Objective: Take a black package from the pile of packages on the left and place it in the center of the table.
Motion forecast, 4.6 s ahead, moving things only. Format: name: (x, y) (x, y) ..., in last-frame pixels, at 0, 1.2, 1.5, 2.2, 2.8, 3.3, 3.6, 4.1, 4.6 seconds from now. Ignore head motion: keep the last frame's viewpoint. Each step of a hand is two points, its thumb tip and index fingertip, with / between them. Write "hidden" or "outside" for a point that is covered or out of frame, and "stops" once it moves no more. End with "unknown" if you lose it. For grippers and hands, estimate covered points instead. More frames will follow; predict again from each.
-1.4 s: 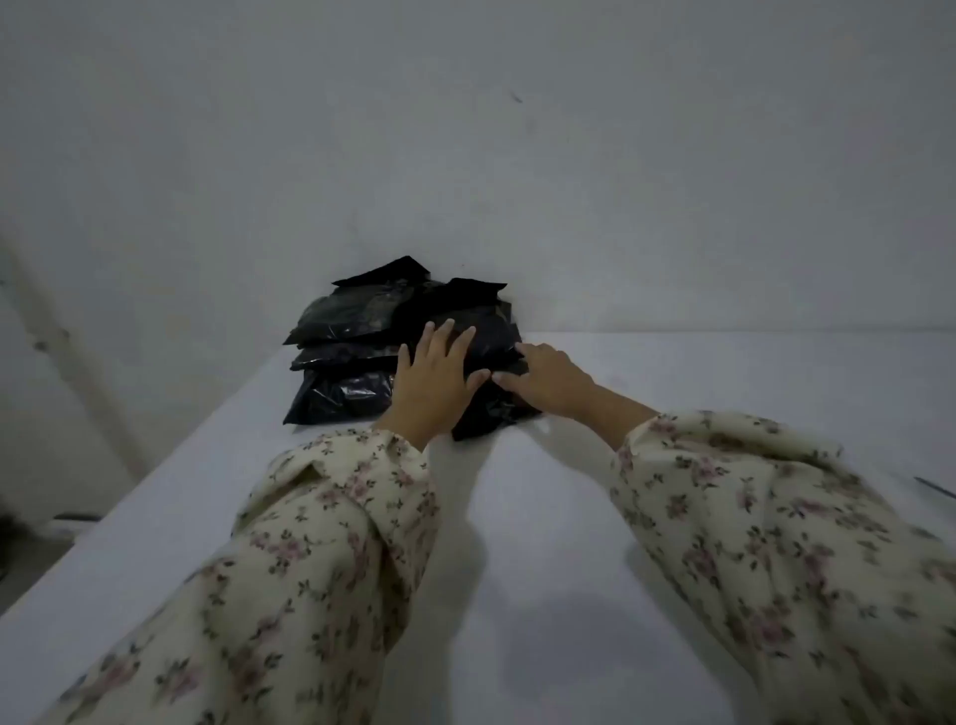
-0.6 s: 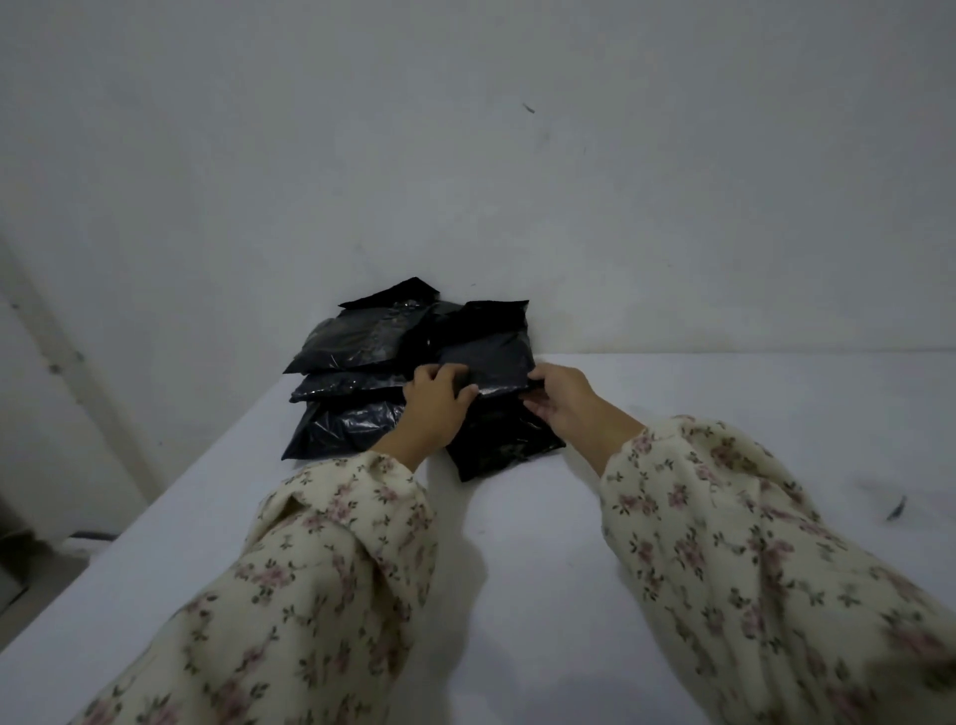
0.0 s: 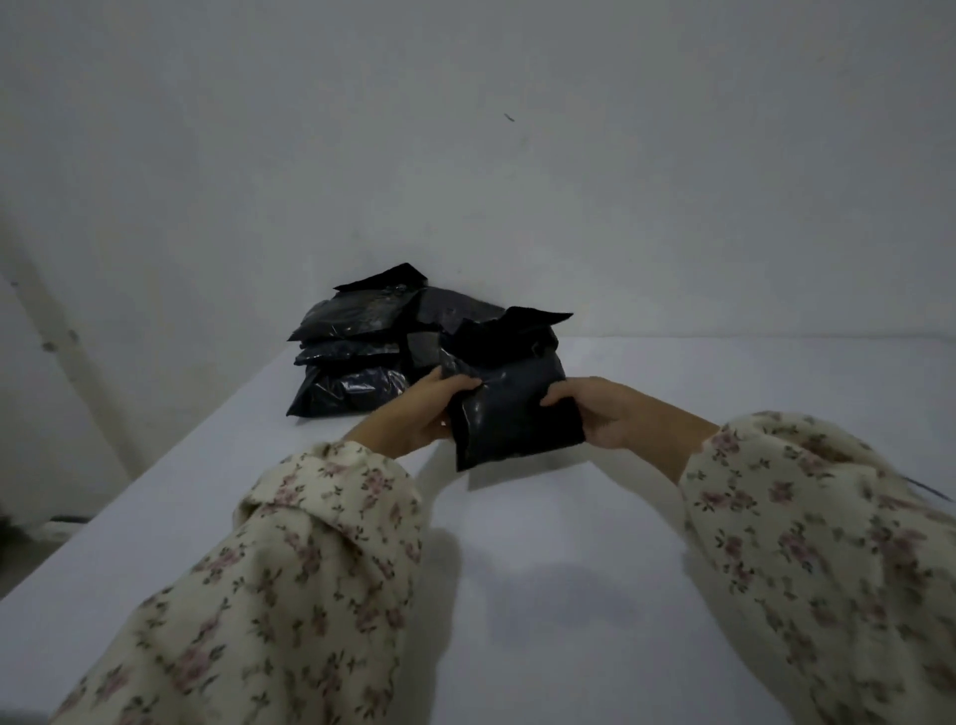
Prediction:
black plastic package: (511, 392) (543, 483) (540, 484) (544, 510) (549, 533) (561, 536) (568, 542) (613, 622) (612, 629)
left hand: (480, 383)/(481, 375) (466, 404)/(497, 412) (499, 428)/(505, 412) (492, 461)/(512, 437) (492, 483)/(523, 481) (553, 526)/(568, 471) (577, 545)/(589, 492) (634, 630)/(643, 582) (661, 652)/(673, 595)
right hand: (542, 411)/(531, 403) (598, 400)/(579, 406) (565, 412)/(560, 398) (578, 461)/(564, 452) (584, 462)/(582, 480) (615, 506)/(589, 498) (623, 536)/(579, 502) (689, 634)/(660, 598) (718, 642)/(700, 627)

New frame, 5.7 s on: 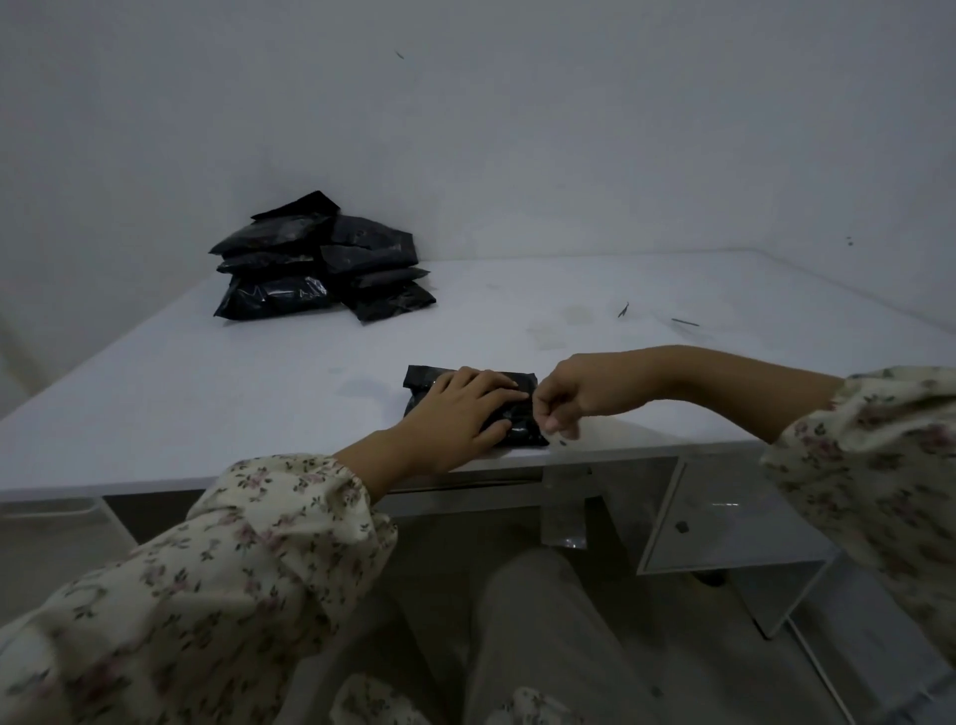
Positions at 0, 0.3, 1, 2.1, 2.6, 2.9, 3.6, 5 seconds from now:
black plastic package: (475, 407) (459, 410) (470, 418) (469, 417) (467, 422) (464, 423) (449, 425) (448, 426)
strip of clear tape: (563, 499) (531, 502) (453, 383) (472, 393) (475, 397) (463, 385) (442, 389) (463, 400)
left hand: (511, 419)/(523, 395) (515, 424)/(514, 407) (434, 314)/(475, 398) (472, 365)/(475, 370) (453, 374)/(473, 366) (438, 369)/(458, 356) (426, 364)/(440, 350) (428, 384)/(435, 361)
right hand: (543, 424)/(545, 434) (511, 431)/(511, 442) (500, 340)/(501, 337) (476, 353)/(483, 341) (496, 351)/(508, 346) (501, 359)/(512, 356) (517, 378)/(523, 373) (514, 411)/(541, 358)

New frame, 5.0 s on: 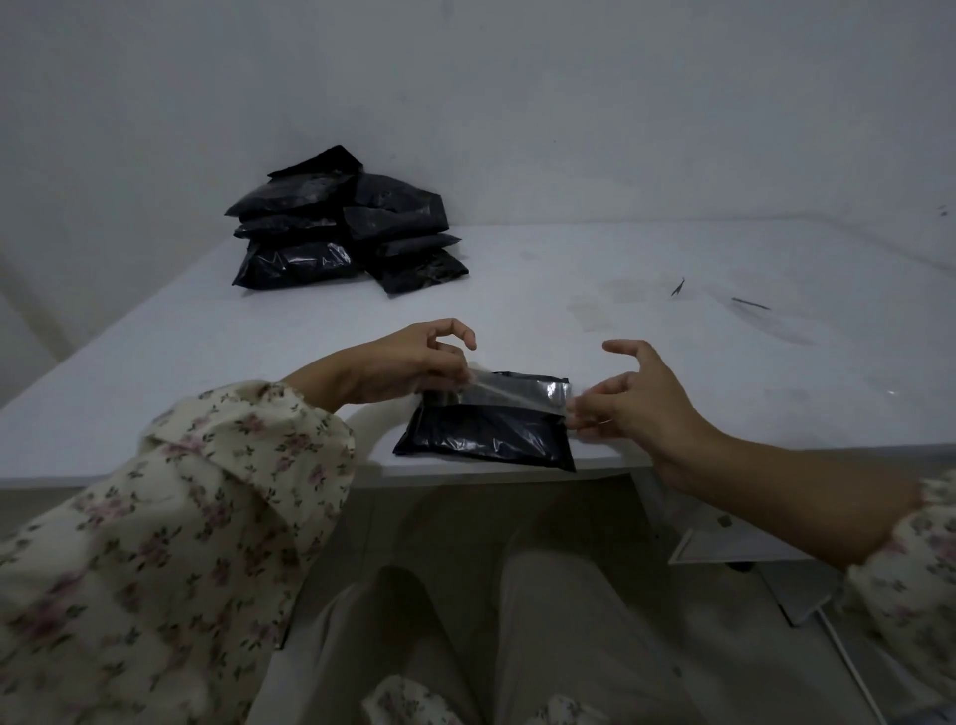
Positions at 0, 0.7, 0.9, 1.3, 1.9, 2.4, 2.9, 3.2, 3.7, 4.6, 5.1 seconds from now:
black plastic package: (490, 422) (490, 423) (487, 424) (487, 424) (484, 423) (488, 421) (487, 421) (483, 422) (483, 420) (524, 383) (515, 374)
strip of clear tape: (505, 392) (508, 393) (506, 394) (503, 397) (477, 394) (461, 396) (460, 404) (459, 403) (461, 404) (504, 378) (508, 371)
left hand: (467, 372)/(476, 348) (467, 374)/(475, 350) (465, 376)/(477, 350) (468, 379)/(480, 352) (449, 369)/(463, 346) (420, 364)/(431, 348) (408, 365)/(411, 351) (414, 364)/(412, 354) (414, 372)/(410, 358) (430, 358)/(441, 309) (473, 326)/(470, 309)
right hand: (566, 409)/(596, 347) (570, 395)/(571, 388) (566, 410)/(573, 394) (556, 408)/(564, 395) (509, 426)/(498, 362) (449, 375)/(463, 379) (446, 376)/(457, 386) (447, 375)/(463, 386) (451, 392)/(471, 359) (508, 365)/(492, 360) (495, 357)/(486, 349)

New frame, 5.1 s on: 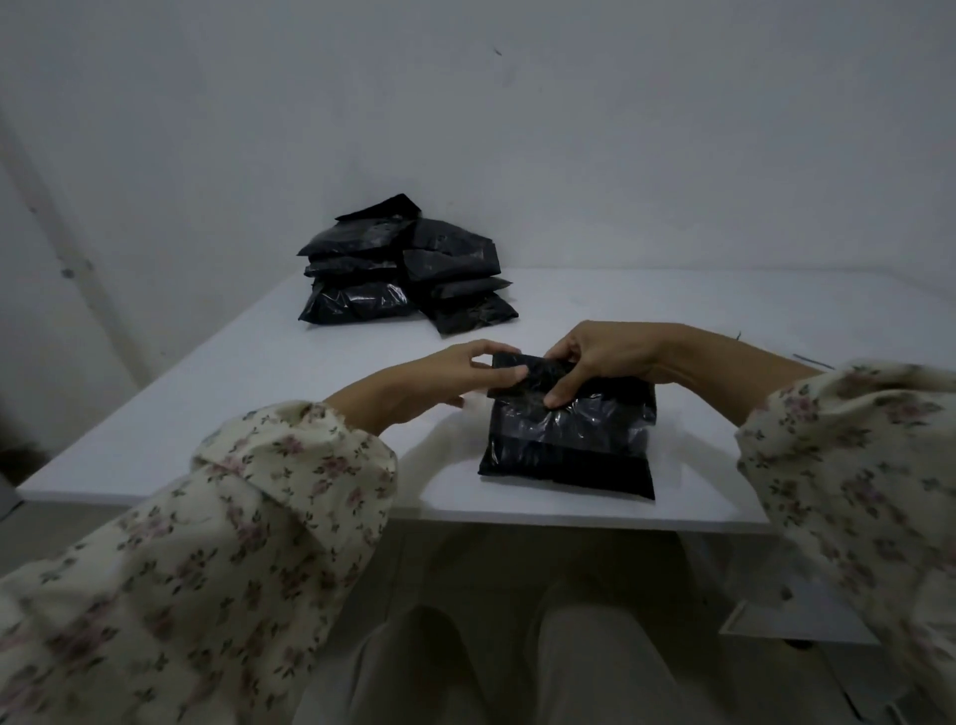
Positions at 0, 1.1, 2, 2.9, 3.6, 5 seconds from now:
black plastic package: (569, 426) (497, 380) (500, 384) (541, 348) (565, 378) (567, 398)
strip of clear tape: (562, 423) (503, 377) (500, 387) (541, 347) (557, 371) (566, 394)
left hand: (530, 377)/(526, 358) (550, 319)/(537, 324) (561, 345)/(541, 332) (523, 311)/(492, 288) (513, 332)/(507, 330) (518, 353)/(535, 363)
right hand: (550, 408)/(541, 399) (527, 368)/(535, 346) (545, 360)/(559, 320) (570, 363)/(566, 365) (556, 337)/(552, 332) (518, 338)/(535, 348)

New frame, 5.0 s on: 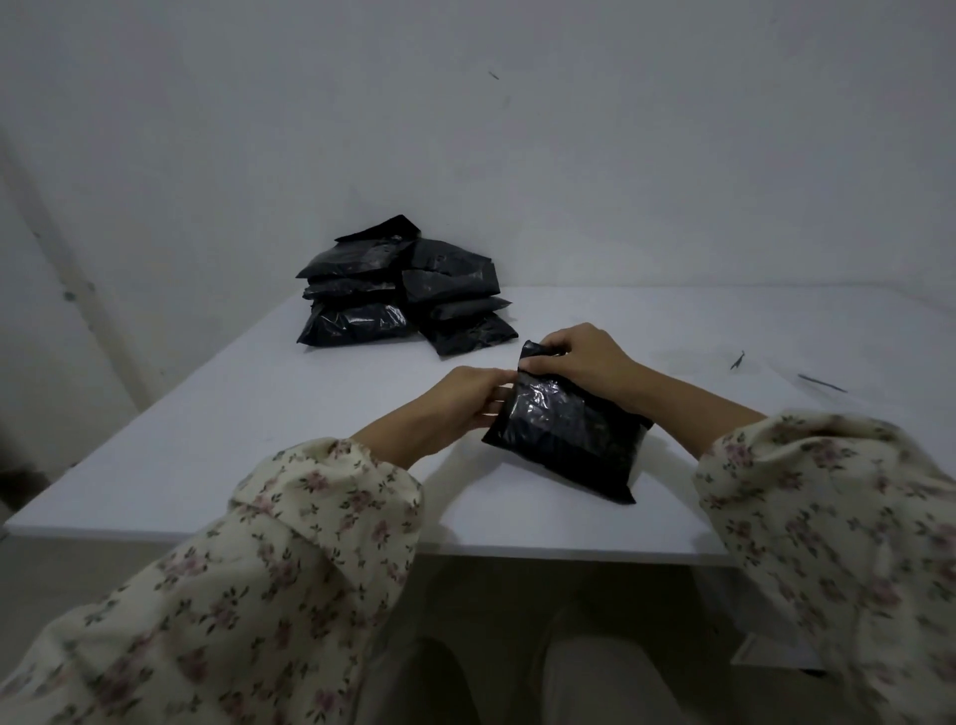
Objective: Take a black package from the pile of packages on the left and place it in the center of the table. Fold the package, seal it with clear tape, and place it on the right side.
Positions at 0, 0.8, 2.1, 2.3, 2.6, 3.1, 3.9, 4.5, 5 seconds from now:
black plastic package: (569, 423) (570, 303) (595, 291) stops
strip of clear tape: (568, 419) (571, 297) (595, 285) stops
black plastic package: (450, 283) (450, 283) (450, 286) (445, 281) (467, 253) (478, 279) (510, 344) (521, 378) (528, 368)
left hand: (518, 378)/(536, 387) (533, 298)/(528, 298) (465, 297)/(452, 282) (457, 293)/(449, 276) (461, 265)/(455, 249) (470, 270)/(473, 275) (479, 334)/(455, 324) (478, 374)/(448, 348) (505, 382)/(493, 346)
right hand: (518, 362)/(536, 372) (576, 303)/(587, 307) (476, 268)/(488, 302) (482, 274)/(498, 291) (499, 228)/(503, 255) (496, 260)/(495, 269) (545, 359)/(542, 331) (562, 411)/(565, 410) (517, 355)/(490, 343)

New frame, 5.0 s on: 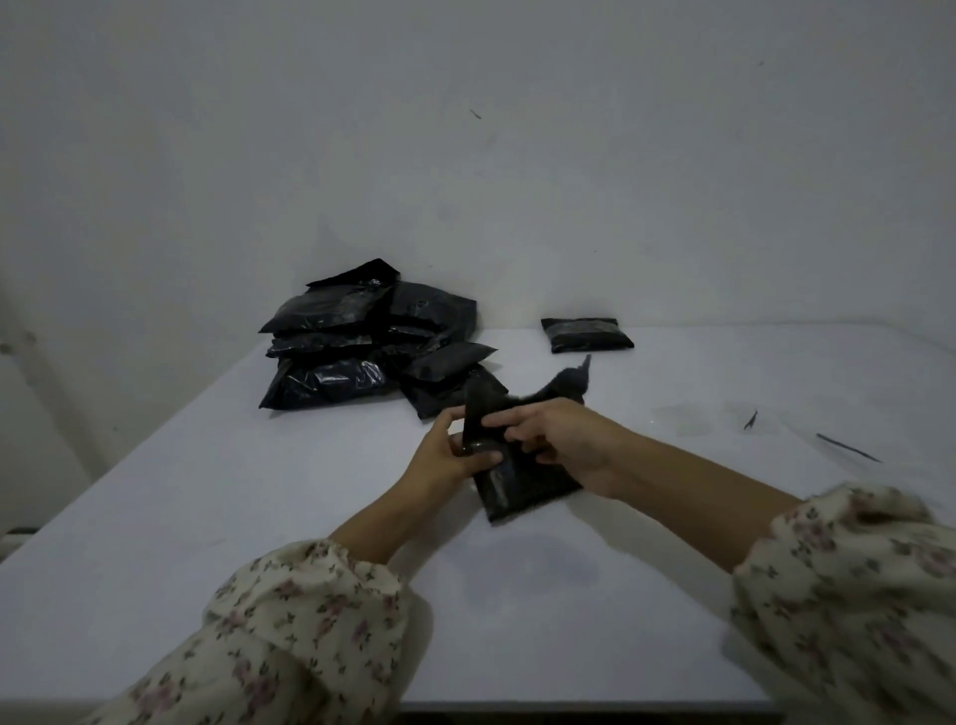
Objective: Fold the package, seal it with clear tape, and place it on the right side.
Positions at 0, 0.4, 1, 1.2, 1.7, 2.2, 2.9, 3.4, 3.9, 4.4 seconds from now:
black plastic package: (526, 450) (522, 476) (517, 512) (519, 512) (520, 516) (527, 521) (584, 583) (621, 596) (630, 589) (654, 612)
left hand: (498, 460)/(482, 415) (468, 437)/(474, 427) (419, 489)/(440, 494) (439, 484)/(450, 478) (443, 487)/(464, 490) (518, 526)/(537, 486) (671, 631)/(666, 568) (711, 640)/(701, 581) (716, 626)/(725, 583) outside/(764, 639)
right hand: (511, 432)/(480, 417) (555, 451)/(563, 429) (595, 501)/(560, 492) (587, 492)/(556, 488) (603, 505)/(585, 510) (581, 543)/(539, 478) (698, 607)/(659, 576) (741, 586)/(715, 565) (753, 588)/(758, 598) (831, 669)/(856, 704)

